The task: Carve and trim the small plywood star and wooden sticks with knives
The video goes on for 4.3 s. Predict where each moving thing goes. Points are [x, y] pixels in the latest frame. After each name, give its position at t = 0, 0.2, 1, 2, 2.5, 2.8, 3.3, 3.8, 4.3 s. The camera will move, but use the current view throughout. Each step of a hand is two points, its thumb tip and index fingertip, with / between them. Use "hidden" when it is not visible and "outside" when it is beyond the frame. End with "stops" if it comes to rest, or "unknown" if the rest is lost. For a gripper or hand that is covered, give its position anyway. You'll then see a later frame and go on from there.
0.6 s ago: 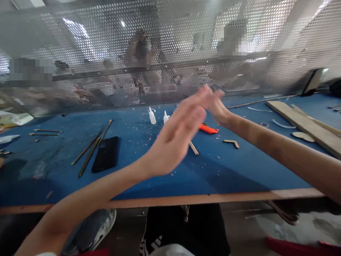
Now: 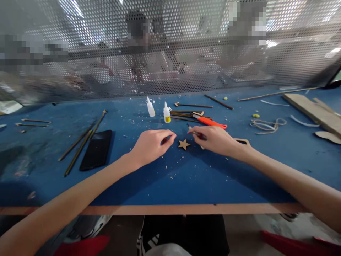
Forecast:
small plywood star: [184, 144] [184, 144] [184, 144] [191, 139] [181, 132] [178, 131] [180, 134] stops
wooden-handled carving knife: [197, 138] [201, 127] [199, 127] [169, 157] stops
red and black utility knife: [210, 122] [210, 122] hidden [203, 125] [199, 128] [197, 134] [195, 137] [197, 140] [195, 142]
left hand: [175, 137]/[176, 138] [171, 134]/[172, 138] [185, 147]/[182, 138] [191, 140]/[192, 138] [182, 132]/[181, 131] [179, 129]/[179, 130] [181, 138]/[180, 135] [180, 140]/[181, 139] [180, 139]/[181, 139]
right hand: [197, 137]/[189, 135] [202, 128]/[197, 128] [198, 129]/[193, 126] [201, 122]/[204, 129] [198, 132]/[201, 133] [196, 136]/[199, 138] [197, 140]/[198, 139] [199, 143]/[189, 130] [200, 147]/[190, 133]

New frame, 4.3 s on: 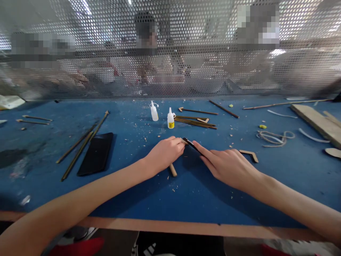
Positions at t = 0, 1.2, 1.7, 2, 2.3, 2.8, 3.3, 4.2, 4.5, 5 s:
red and black utility knife: [198, 151] [201, 152] [201, 153] [202, 154] [199, 152] [199, 151] [199, 152] [201, 154] [216, 141] [210, 136]
right hand: [204, 158]/[194, 142] [205, 158]/[196, 142] [205, 159]/[197, 143] [206, 160]/[198, 144] [203, 158]/[195, 141] [203, 155]/[194, 141] [202, 158]/[194, 141] [203, 160]/[196, 143] [216, 148]/[212, 135] [211, 139]/[205, 133]

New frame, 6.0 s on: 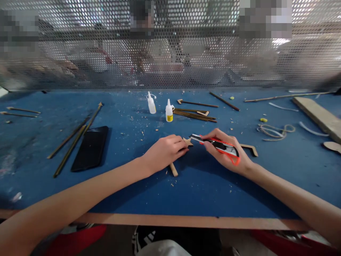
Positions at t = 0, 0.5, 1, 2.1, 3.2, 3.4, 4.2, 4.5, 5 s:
small plywood star: [188, 142] [186, 140] [186, 141] [185, 139] [178, 130] [180, 131] [178, 132] stops
red and black utility knife: [218, 146] [217, 155] [215, 156] [217, 142] [204, 132] [203, 136] [198, 137] [194, 137] [196, 140]
left hand: [187, 150]/[187, 149] [186, 149]/[188, 146] [186, 149]/[187, 147] [185, 145]/[188, 144] [179, 129]/[176, 133] [182, 131]/[178, 134] [179, 133]/[172, 138] [178, 134]/[170, 134] [178, 138]/[178, 140]
right hand: [204, 145]/[203, 139] [204, 152]/[201, 144] [204, 152]/[200, 148] [203, 145]/[204, 137] [209, 140]/[205, 131] [205, 141]/[203, 134] [199, 143]/[204, 141] [198, 144]/[193, 131] [201, 146]/[192, 132]

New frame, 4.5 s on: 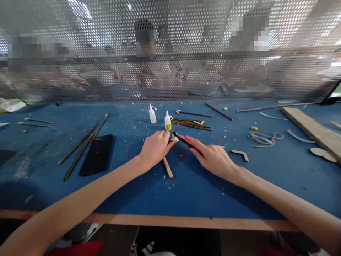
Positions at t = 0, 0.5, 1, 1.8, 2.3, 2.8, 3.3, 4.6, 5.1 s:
red and black utility knife: [190, 144] [191, 146] [189, 144] [188, 146] [185, 146] [186, 145] [189, 150] [187, 144] [208, 144]
left hand: [175, 141]/[169, 141] [175, 145]/[176, 147] [175, 145]/[176, 147] [174, 145]/[173, 148] [175, 144]/[174, 149] [175, 145]/[175, 148] [174, 145]/[174, 149] [175, 145]/[174, 149] [174, 143]/[178, 143]
right hand: [192, 150]/[188, 139] [195, 152]/[188, 139] [196, 151]/[188, 139] [198, 155]/[190, 141] [195, 156]/[188, 141] [194, 152]/[188, 139] [198, 157]/[191, 143] [193, 150]/[186, 138] [213, 149]/[207, 139]

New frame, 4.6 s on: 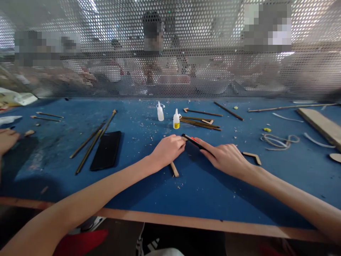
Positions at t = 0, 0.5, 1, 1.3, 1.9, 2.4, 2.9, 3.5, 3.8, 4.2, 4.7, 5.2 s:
small plywood star: [184, 139] [185, 139] [178, 138] [177, 138] [185, 144] [186, 149] [186, 149] [187, 152] [191, 156] stops
wooden-handled carving knife: [173, 166] [173, 166] [169, 159] [188, 145] [208, 141] [213, 141] [212, 155] [215, 155] [216, 151] [214, 152] [212, 160] [207, 153]
red and black utility knife: [199, 145] [218, 145] stops
left hand: [183, 145]/[182, 148] [182, 143]/[187, 142] [177, 135]/[177, 133] [167, 124]/[166, 131] [185, 145]/[185, 142] [187, 150]/[186, 144] [186, 151]/[189, 149] [185, 152]/[190, 151] [184, 158]/[190, 157] [185, 160]/[191, 157] [186, 161]/[191, 159] [187, 161]/[191, 160]
right hand: [202, 151]/[195, 137] [223, 150]/[217, 140] [171, 167]/[178, 163] [195, 153]/[197, 155] [210, 142]/[203, 134] [210, 141]/[208, 139] [204, 153]/[204, 154] [206, 149]/[207, 156] [207, 146]/[209, 155] [208, 142]/[207, 155] [202, 152]/[209, 162] [196, 148]/[205, 157]

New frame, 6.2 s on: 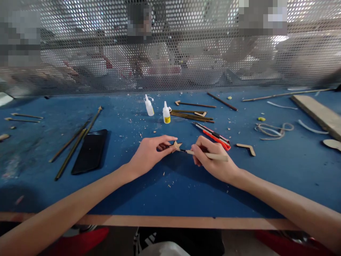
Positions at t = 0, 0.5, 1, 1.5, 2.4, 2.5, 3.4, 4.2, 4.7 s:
small plywood star: [176, 146] [178, 154] [177, 152] [175, 150] [177, 149] stops
wooden-handled carving knife: [205, 155] [202, 154] [204, 151] [203, 153] [203, 157] [203, 156] [202, 159] [200, 159] [202, 162]
left hand: [177, 149]/[178, 140] [175, 161]/[178, 158] [177, 162]/[179, 158] [172, 155]/[171, 150] [175, 151]/[177, 148] [176, 151]/[178, 148] [176, 152]/[178, 150] [176, 152]/[177, 151] [179, 154]/[179, 152]
right hand: [192, 148]/[199, 157] [193, 154]/[191, 152] [193, 148]/[194, 152] [194, 151]/[194, 154] [193, 152]/[195, 158] [192, 152]/[195, 158] [192, 154]/[196, 160] [189, 154]/[196, 161] [192, 156]/[201, 161]

